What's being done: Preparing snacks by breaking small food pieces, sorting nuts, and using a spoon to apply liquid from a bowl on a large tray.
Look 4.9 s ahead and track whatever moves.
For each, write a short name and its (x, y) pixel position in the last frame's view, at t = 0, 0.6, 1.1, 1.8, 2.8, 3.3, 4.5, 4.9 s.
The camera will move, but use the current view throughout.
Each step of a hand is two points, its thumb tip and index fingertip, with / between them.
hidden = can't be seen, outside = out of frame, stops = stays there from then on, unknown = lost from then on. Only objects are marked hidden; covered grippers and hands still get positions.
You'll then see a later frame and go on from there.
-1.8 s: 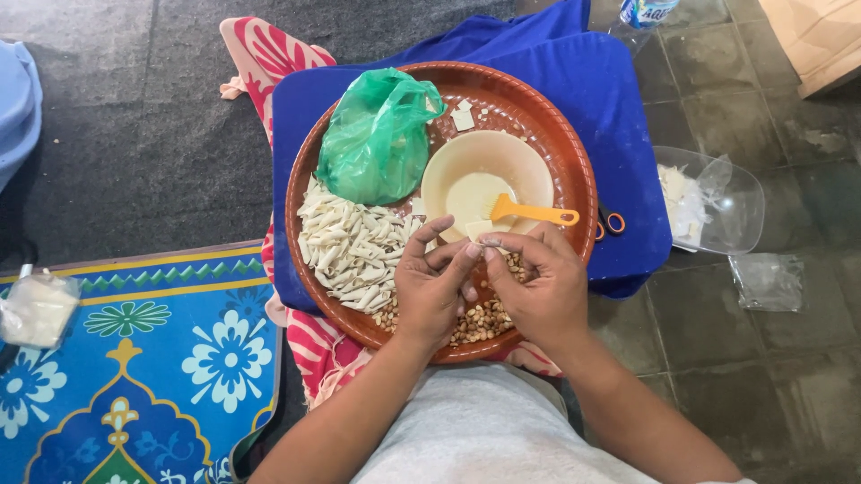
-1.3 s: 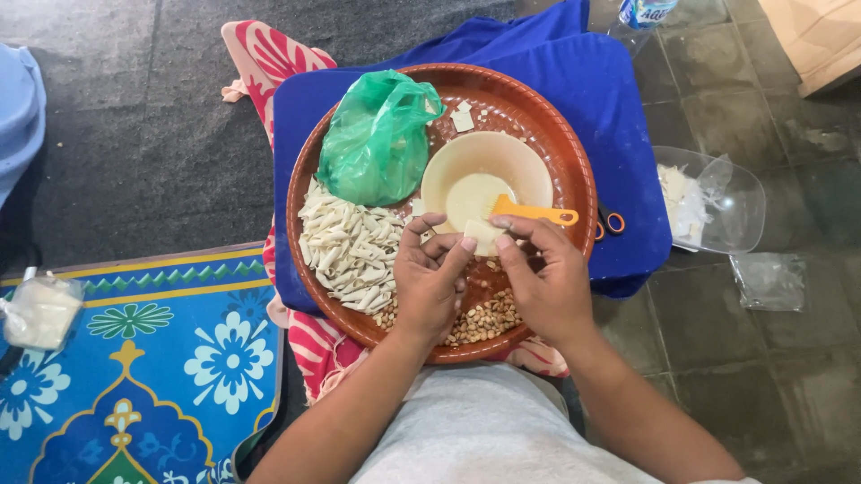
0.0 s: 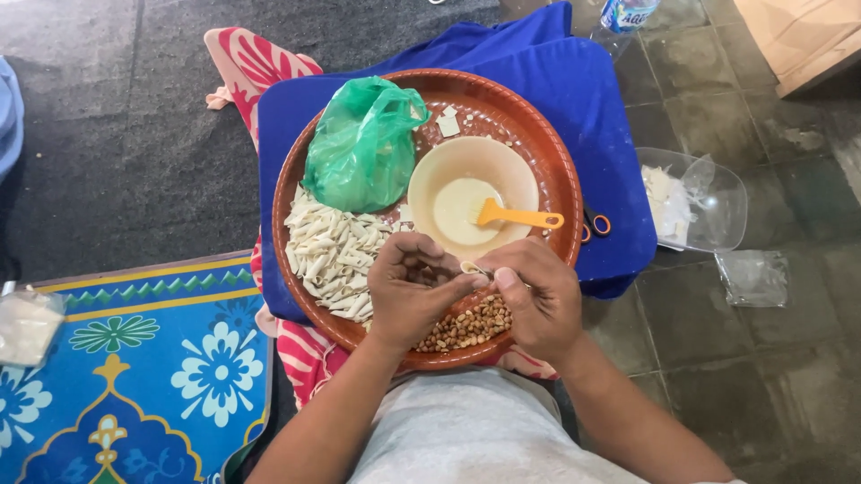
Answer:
small pale pastry square: (476, 270) (478, 254) (470, 244) (368, 96) hidden hidden hidden hidden
left hand: (481, 281)/(440, 258) (479, 263)/(443, 250) (454, 242)/(424, 225) (344, 106)/(279, 74) (441, 155)/(423, 153) (393, 227)/(359, 215) (370, 299)/(371, 294) (401, 307)/(400, 300)
right hand: (501, 267)/(473, 264) (499, 259)/(472, 241) (521, 254)/(492, 244) (563, 277)/(537, 278) (559, 289)/(529, 295) (521, 308)/(502, 311) (455, 324)/(460, 286) (455, 326)/(459, 282)

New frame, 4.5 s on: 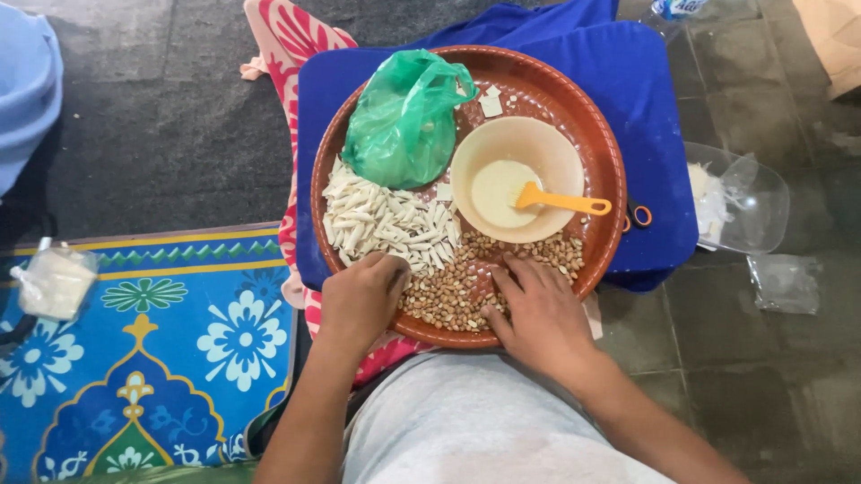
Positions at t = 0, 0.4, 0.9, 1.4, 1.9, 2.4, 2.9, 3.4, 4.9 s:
green plastic bag: (402, 121) (402, 121) (402, 121) (402, 121) (402, 121) (413, 123) (385, 127) (381, 142) (383, 133)
left hand: (402, 278)/(403, 273) (436, 288)/(435, 280) (478, 313)/(473, 290) (475, 318)/(470, 284) (465, 262)/(466, 231) (400, 110)/(385, 87) (353, 148)/(336, 164) (339, 145)/(361, 151) (371, 201)/(363, 106)
right hand: (488, 308)/(495, 270) (487, 310)/(493, 266) (486, 311)/(493, 268) (480, 317)/(489, 275) (483, 306)/(488, 270) (478, 243)/(479, 231) (402, 132)/(404, 133) (404, 135)/(396, 125) (410, 100)/(418, 93)

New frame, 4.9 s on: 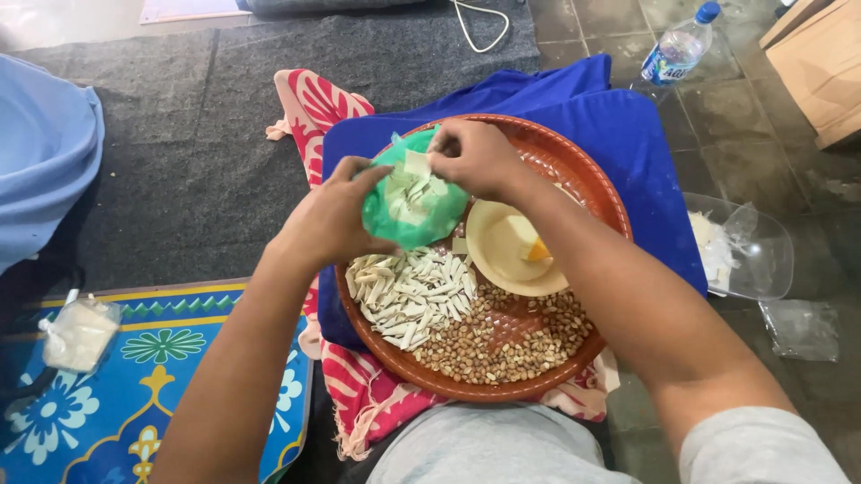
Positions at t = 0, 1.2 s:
green plastic bag: (412, 195) (461, 178)
small pale pastry square: (418, 167) (521, 261)
left hand: (394, 254)/(388, 168) (471, 179)/(466, 156)
right hand: (431, 163)/(437, 156) (541, 264)/(526, 248)

